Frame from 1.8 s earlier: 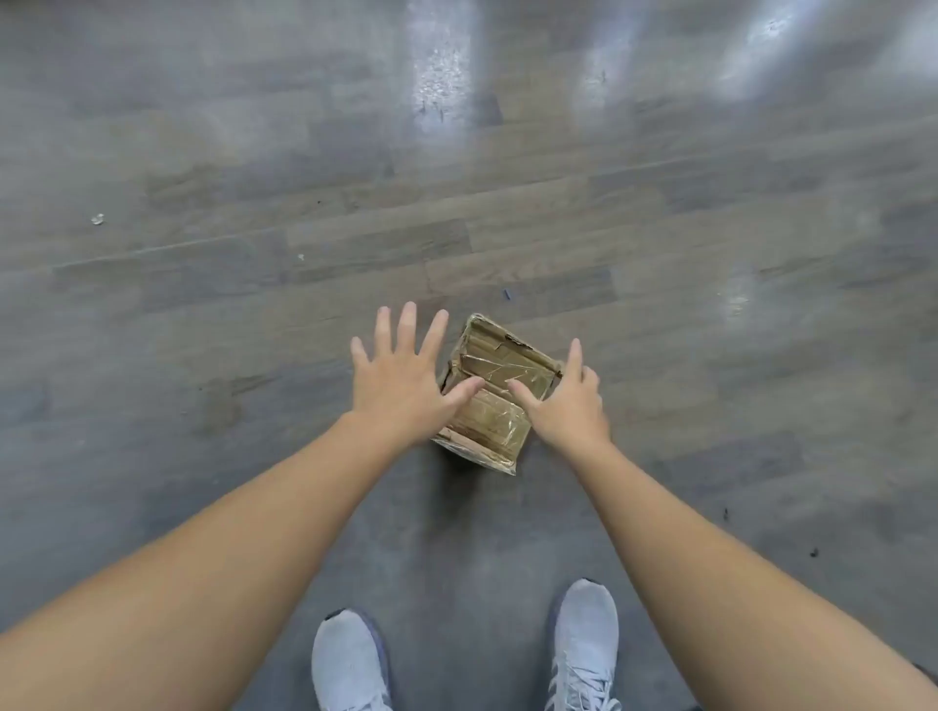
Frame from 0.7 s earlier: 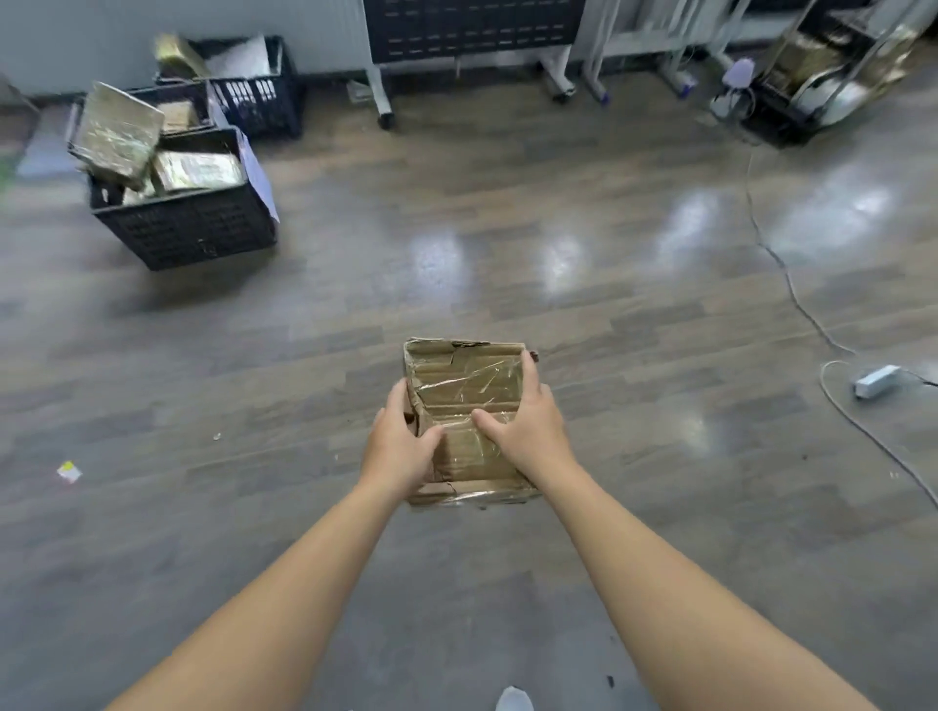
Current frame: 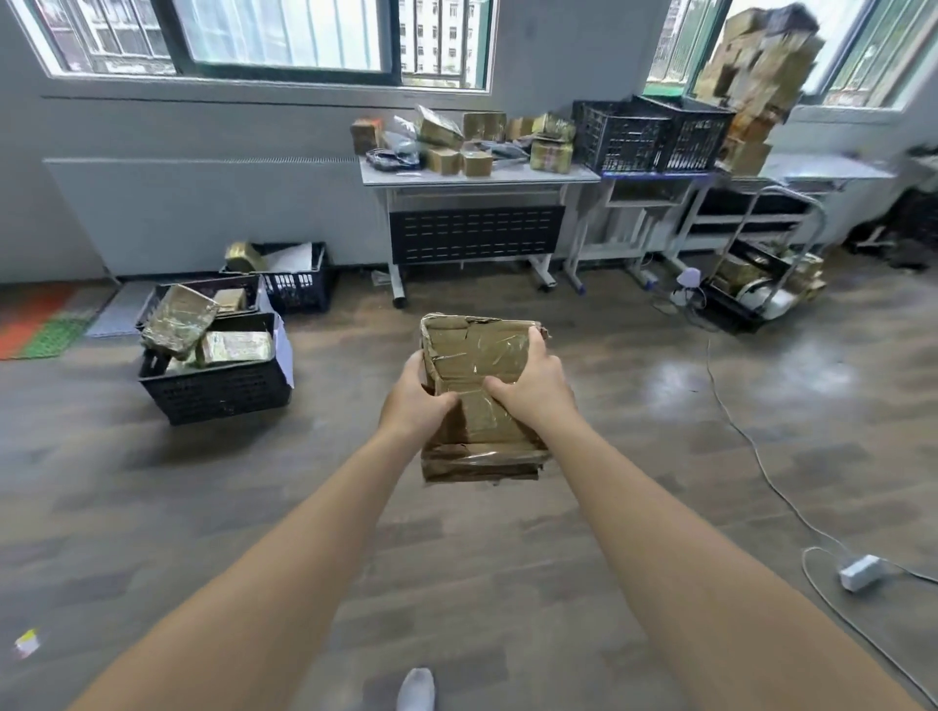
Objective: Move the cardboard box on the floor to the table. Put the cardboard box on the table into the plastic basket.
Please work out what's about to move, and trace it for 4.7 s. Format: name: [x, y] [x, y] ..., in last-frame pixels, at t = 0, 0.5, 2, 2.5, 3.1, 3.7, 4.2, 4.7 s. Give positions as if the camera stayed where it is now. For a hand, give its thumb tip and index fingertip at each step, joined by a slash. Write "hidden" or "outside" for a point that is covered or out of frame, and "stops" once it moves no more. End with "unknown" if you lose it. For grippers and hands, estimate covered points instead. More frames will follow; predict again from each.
crumpled taped cardboard box: [482, 396] [508, 252] [531, 121] [544, 104] [526, 100] [524, 97] stops
left hand: [458, 390]/[436, 350] [492, 247]/[483, 220] [522, 119]/[517, 107] [534, 103]/[530, 92] [513, 102]/[510, 100] [511, 100]/[501, 97] [518, 95]/[513, 92] [505, 87]/[500, 97]
right hand: [485, 374]/[536, 324] [513, 240]/[555, 210] [533, 117]/[555, 103] [545, 101]/[559, 89] [534, 89]/[540, 84] [530, 85]/[531, 92] [530, 84]/[525, 83] [527, 83]/[533, 94]

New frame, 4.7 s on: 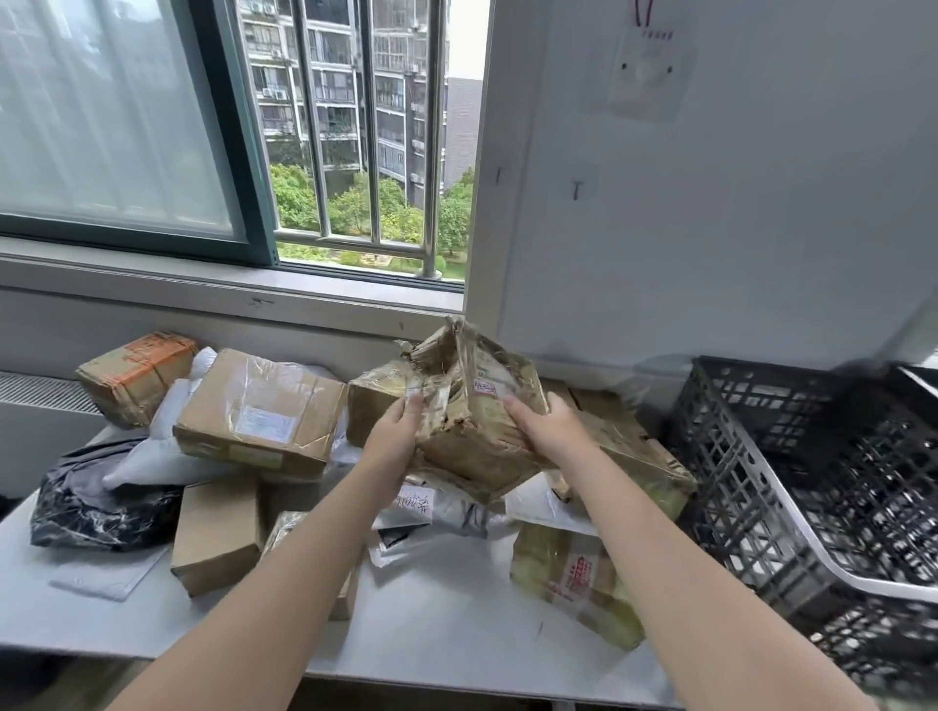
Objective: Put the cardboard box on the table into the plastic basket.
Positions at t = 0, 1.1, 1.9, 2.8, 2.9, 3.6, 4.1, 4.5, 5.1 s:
crumpled taped cardboard box: [472, 410] [486, 404] [487, 381] outside outside [850, 428] [766, 444] [768, 447] [772, 457]
left hand: [416, 393]/[414, 398] [464, 429]/[432, 384] [482, 396]/[446, 363] outside/[866, 308] outside/[917, 321] [859, 436]/[770, 386] [785, 466]/[721, 413] [785, 487]/[732, 432] [803, 437]/[765, 388]
right hand: [502, 389]/[543, 391] [498, 395]/[536, 383] [500, 373]/[541, 364] outside outside [853, 420]/[885, 395] [762, 447]/[777, 430] [768, 466]/[759, 427] [781, 433]/[770, 399]

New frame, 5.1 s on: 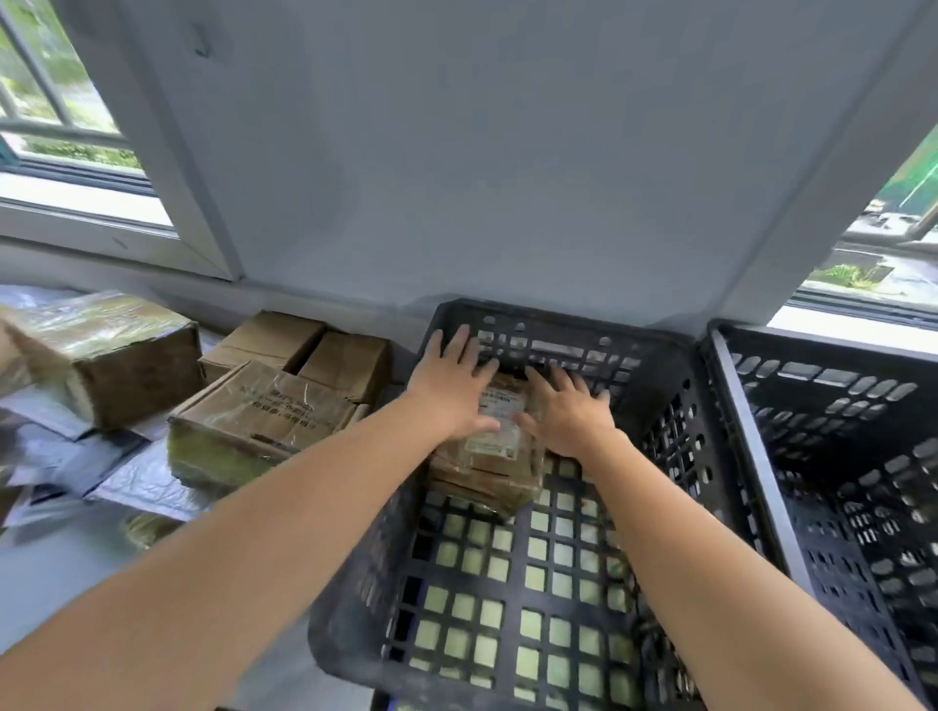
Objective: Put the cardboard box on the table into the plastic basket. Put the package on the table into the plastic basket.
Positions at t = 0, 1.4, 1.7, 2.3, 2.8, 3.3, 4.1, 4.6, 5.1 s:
white plastic mailer package: [152, 484] [152, 484] [173, 479] [25, 378] outside outside outside outside outside
printed cardboard box with yellow-taped side: [258, 425] [249, 443] [253, 441] [256, 457] stops
left hand: [504, 421]/[494, 350] [187, 502]/[211, 427] [137, 487]/[180, 461] [0, 318]/[37, 300] outside outside outside outside [15, 296]/outside
right hand: [510, 410]/[529, 362] [230, 425]/[291, 399] [204, 432]/[255, 402] [110, 377]/[135, 363] [63, 317]/[55, 324] [79, 303]/[76, 311] outside/[46, 295] [55, 294]/[57, 305] [84, 318]/[80, 341]

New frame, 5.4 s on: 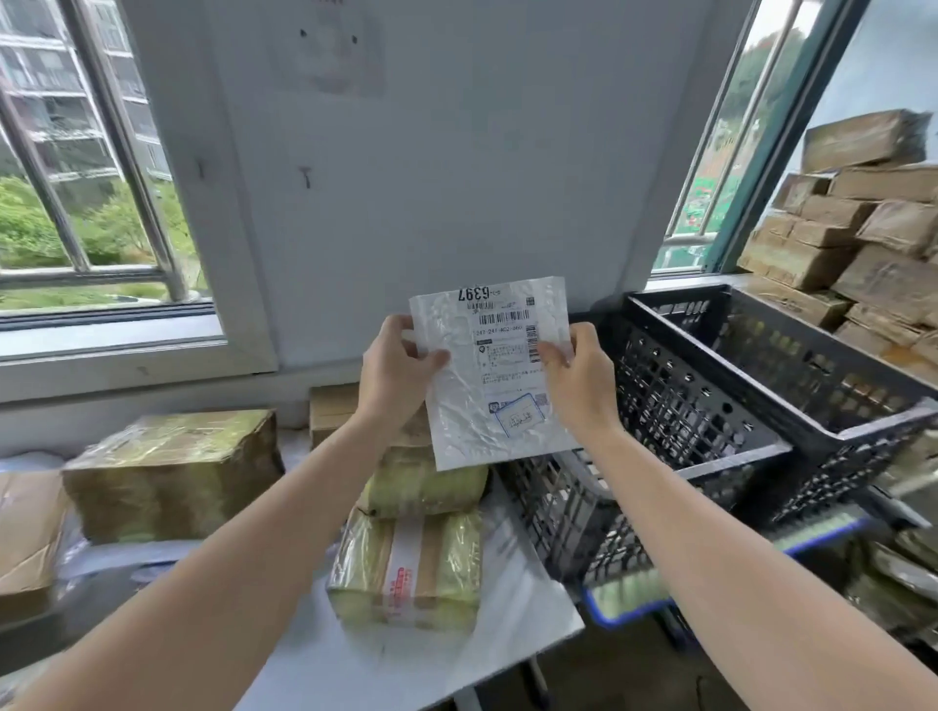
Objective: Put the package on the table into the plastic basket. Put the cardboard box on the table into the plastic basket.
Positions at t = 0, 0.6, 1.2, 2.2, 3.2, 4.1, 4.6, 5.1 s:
white plastic mailer package: [495, 372] [666, 396] [614, 467] [589, 495] [592, 480] stops
printed cardboard box with yellow-taped side: [421, 479] [421, 479] [421, 479] [421, 479] [421, 479] [421, 479] [421, 479] [395, 418]
left hand: [445, 350]/[422, 325] [635, 391]/[606, 337] [597, 469]/[572, 457] [583, 500]/[559, 472] [601, 463]/[561, 429] [467, 460]/[417, 397] [422, 463]/[364, 414] [389, 431]/[334, 355]
right hand: [544, 337]/[554, 347] [686, 375]/[687, 342] [628, 442]/[629, 439] [615, 518]/[574, 466] [618, 471]/[579, 429] [494, 454]/[486, 388] [441, 442]/[470, 409] [418, 387]/[439, 382]

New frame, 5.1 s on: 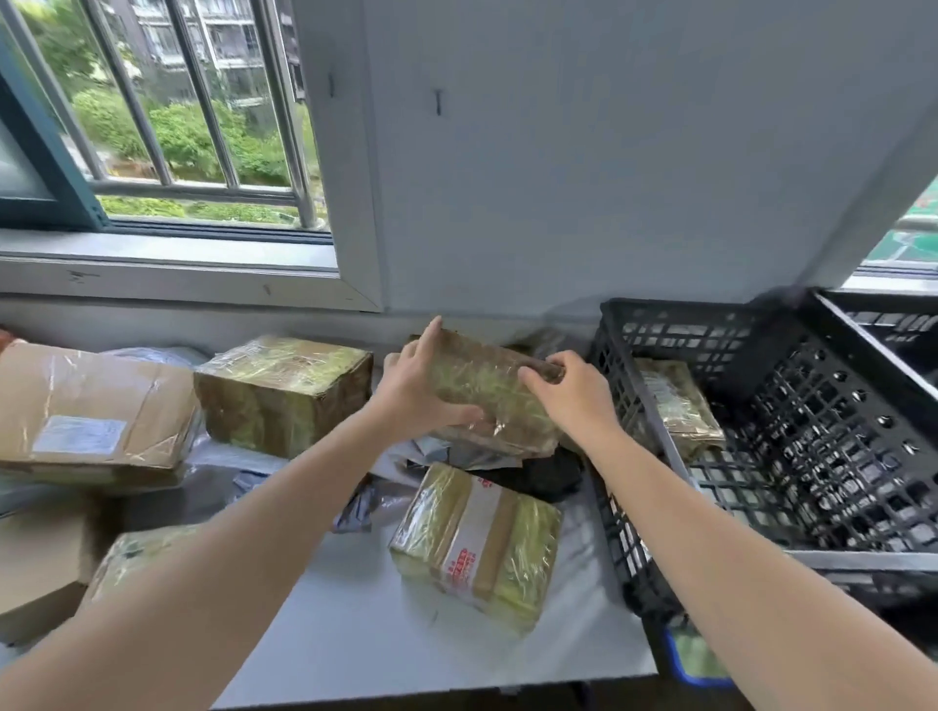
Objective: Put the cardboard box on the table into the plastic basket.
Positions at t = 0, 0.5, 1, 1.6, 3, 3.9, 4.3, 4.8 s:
printed cardboard box with yellow-taped side: [490, 393] [432, 367] [407, 355] [414, 293] [483, 287] [824, 269] [848, 334] [789, 381]
left hand: [480, 410]/[437, 314] [394, 335]/[382, 290] [364, 285]/[355, 265] [394, 297]/[338, 257] [453, 300]/[397, 203] [767, 279]/[743, 165] [835, 323]/[801, 272] [814, 403]/[768, 363]
right hand: [521, 367]/[546, 363] [472, 299]/[495, 286] [429, 290]/[465, 275] [476, 272]/[492, 304] [511, 288]/[531, 245] [911, 267]/outside [911, 309]/[934, 265] [804, 374]/[814, 343]

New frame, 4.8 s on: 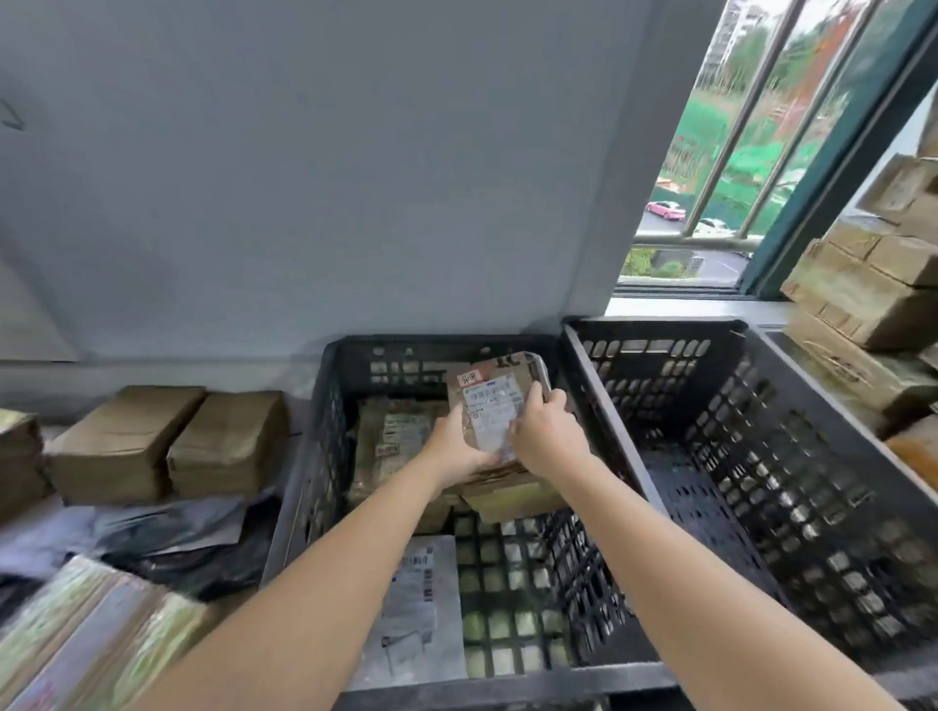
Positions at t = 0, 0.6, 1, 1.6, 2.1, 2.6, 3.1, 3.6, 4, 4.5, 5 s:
printed cardboard box with yellow-taped side: [506, 430] [493, 455] stops
small plain brown cardboard box: [230, 443] [230, 443] [230, 443] [230, 443] [230, 443] [230, 443] [230, 443] [206, 436] [112, 388] [2, 404] [20, 396]
left hand: [510, 460]/[485, 410] [488, 507]/[476, 444] [475, 497]/[475, 439] [399, 418]/[377, 347] [100, 463]/[72, 375] outside [93, 502]/[76, 440] [119, 490]/[120, 417] [52, 412]/[78, 360] outside outside
right hand: [519, 421]/[539, 383] [479, 476]/[485, 444] [475, 474]/[484, 432] [419, 400]/[427, 348] [159, 445]/[200, 368] [48, 509]/[100, 432] [142, 479]/[212, 426] [162, 442]/[224, 422] [70, 356]/[135, 365] outside/[14, 312] [8, 331]/[76, 308]

